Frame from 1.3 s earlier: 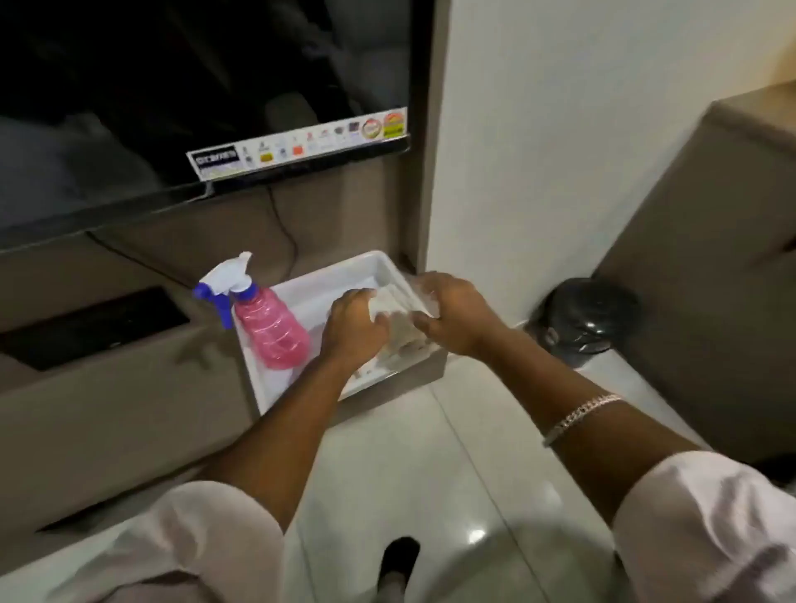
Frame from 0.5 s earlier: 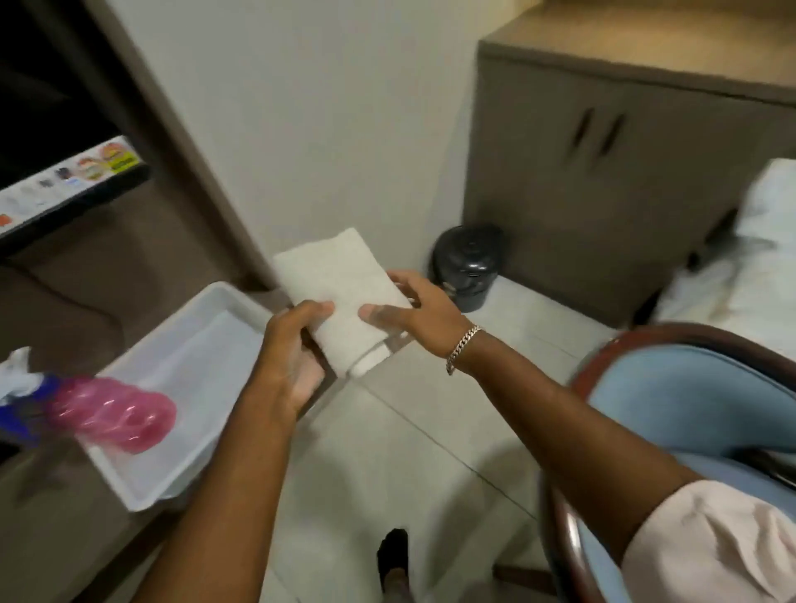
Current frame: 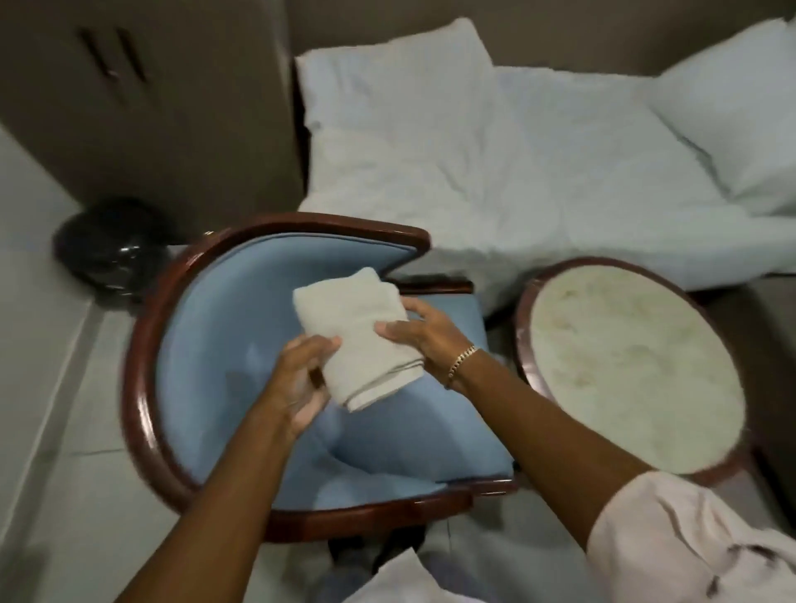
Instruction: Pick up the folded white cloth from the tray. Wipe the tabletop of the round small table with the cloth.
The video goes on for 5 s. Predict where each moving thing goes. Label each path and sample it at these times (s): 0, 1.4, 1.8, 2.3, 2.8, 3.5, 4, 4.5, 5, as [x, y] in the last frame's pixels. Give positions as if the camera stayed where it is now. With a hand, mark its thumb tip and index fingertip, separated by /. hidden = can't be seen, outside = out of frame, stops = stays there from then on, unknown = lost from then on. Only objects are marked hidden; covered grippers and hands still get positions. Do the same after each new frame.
folded white cloth: [358, 337] [589, 308] [564, 293] [573, 289] [543, 302] [540, 319] [558, 335] [575, 393] [620, 437]
left hand: [337, 349]/[354, 327] [587, 371]/[556, 349] [588, 370]/[557, 348] [586, 370]/[554, 350] [595, 375]/[560, 364] [609, 394]/[574, 384] [616, 387]/[582, 384] [593, 370]/[566, 358] [636, 415]/[602, 400]
right hand: [375, 333]/[386, 309] [585, 317]/[572, 299] [554, 307]/[540, 288] [563, 303]/[552, 282] [530, 318]/[517, 296] [534, 335]/[513, 314] [558, 332]/[539, 323] [606, 323]/[599, 299] [607, 321]/[602, 297]

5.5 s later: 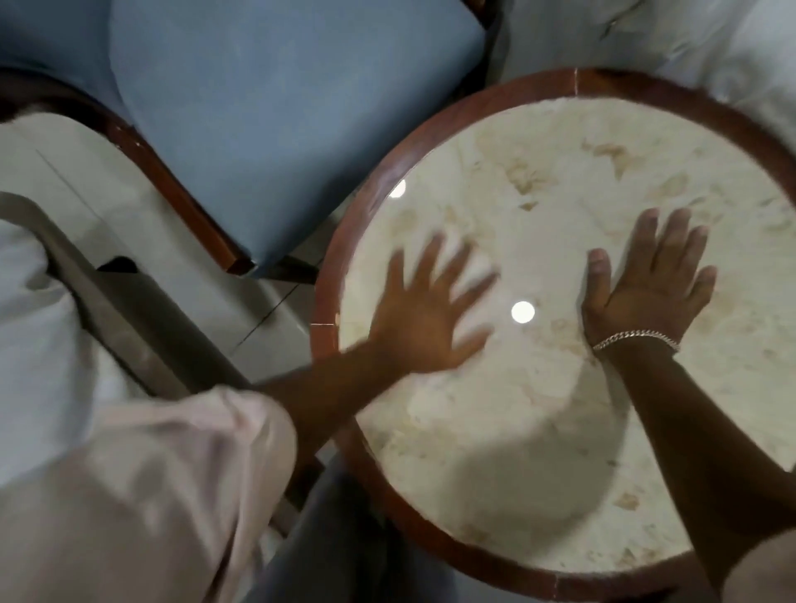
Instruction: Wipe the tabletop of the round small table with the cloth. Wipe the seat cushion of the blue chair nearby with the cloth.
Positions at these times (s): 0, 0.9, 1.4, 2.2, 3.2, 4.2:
folded white cloth: [429, 311] [697, 288] [590, 491] outside outside outside
left hand: [488, 327]/[490, 267] [497, 264]/[509, 199] [494, 264]/[512, 197] outside outside outside
right hand: [605, 254]/[663, 214] [644, 247]/[702, 228] [564, 428]/[635, 454] outside outside outside

